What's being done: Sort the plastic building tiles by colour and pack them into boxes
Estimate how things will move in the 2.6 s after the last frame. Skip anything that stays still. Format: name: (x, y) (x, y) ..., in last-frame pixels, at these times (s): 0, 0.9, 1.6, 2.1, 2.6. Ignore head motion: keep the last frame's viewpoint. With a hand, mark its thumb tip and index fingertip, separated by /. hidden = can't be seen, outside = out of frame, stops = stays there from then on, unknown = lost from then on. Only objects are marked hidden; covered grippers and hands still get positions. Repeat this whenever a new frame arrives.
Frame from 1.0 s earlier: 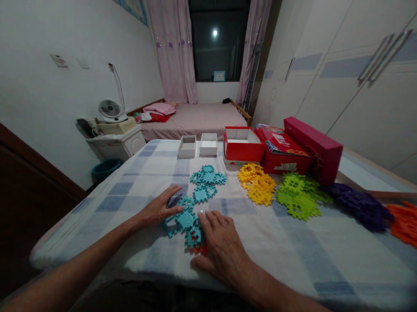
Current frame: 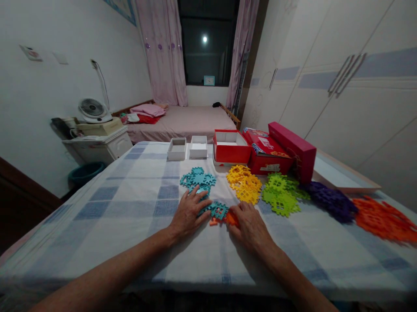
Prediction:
orange building tile: (229, 218) (237, 218) (302, 230) outside (409, 227)
left hand: (209, 212)/(213, 202) (200, 189)/(203, 185) (189, 175)/(190, 173) unknown
right hand: (232, 221)/(231, 216) (234, 220)/(230, 208) (308, 221)/(296, 218) outside (416, 211)/outside

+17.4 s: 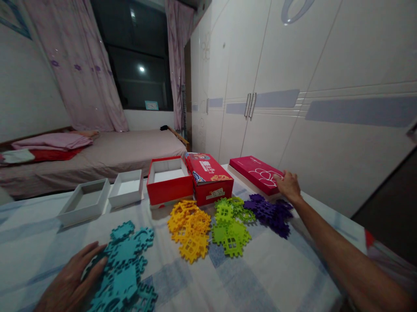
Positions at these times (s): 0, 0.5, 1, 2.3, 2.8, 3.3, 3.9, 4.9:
magenta box lid with flower outline: (257, 172) (277, 180) stops
red printed box with hinged lid: (209, 177) (205, 177) (208, 174) (233, 174) stops
handful of purple building tiles: hidden hidden hidden hidden hidden hidden (281, 196) (223, 173)
right hand: (271, 175)/(275, 171) (209, 184)/(208, 178) (223, 169)/(219, 167) (271, 158)/(271, 161) (282, 191)/(286, 194) unknown

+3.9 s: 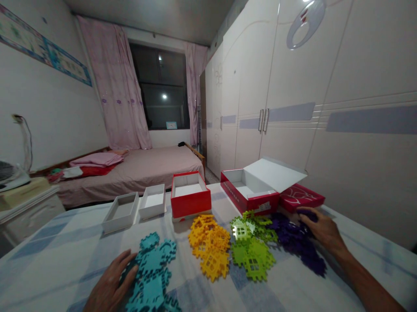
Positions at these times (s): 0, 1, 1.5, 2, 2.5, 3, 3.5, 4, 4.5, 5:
handful of purple building tiles: (306, 216) (241, 188) (241, 188) (241, 188) (241, 188) hidden hidden hidden hidden hidden
handful of purple building tiles: (298, 240) (298, 240) (293, 234) (308, 212) (254, 177) (241, 189) stops
handful of purple building tiles: hidden hidden hidden (284, 226) (284, 226) (284, 226) (281, 227) (281, 228) (295, 218) (242, 188)
right hand: (301, 215)/(298, 211) (287, 243)/(284, 218) (298, 242)/(291, 227) (305, 218)/(308, 216) (255, 170)/(257, 170) (278, 221)/(277, 211) (278, 229)/(274, 221) (283, 232)/(277, 218) (297, 218)/(291, 210) (267, 181)/(268, 173)

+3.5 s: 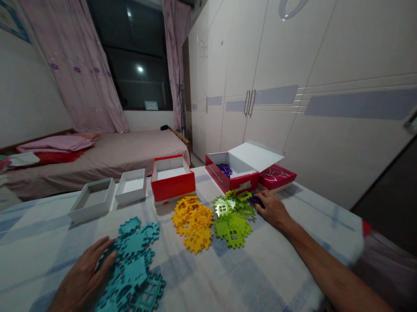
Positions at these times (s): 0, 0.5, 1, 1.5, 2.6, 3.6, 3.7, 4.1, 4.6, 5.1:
handful of purple building tiles: (259, 201) (258, 202) (271, 193) (225, 169) (225, 169) (225, 169) (225, 169) (225, 169) hidden hidden
small bunch of purple building tiles: hidden hidden (269, 214) (269, 214) (267, 205) (222, 168) (222, 168) (222, 168) hidden hidden
right hand: (256, 203)/(253, 197) (260, 205)/(255, 194) (272, 193)/(268, 187) (249, 161)/(250, 154) (268, 209)/(265, 205) (256, 164)/(261, 158) unknown

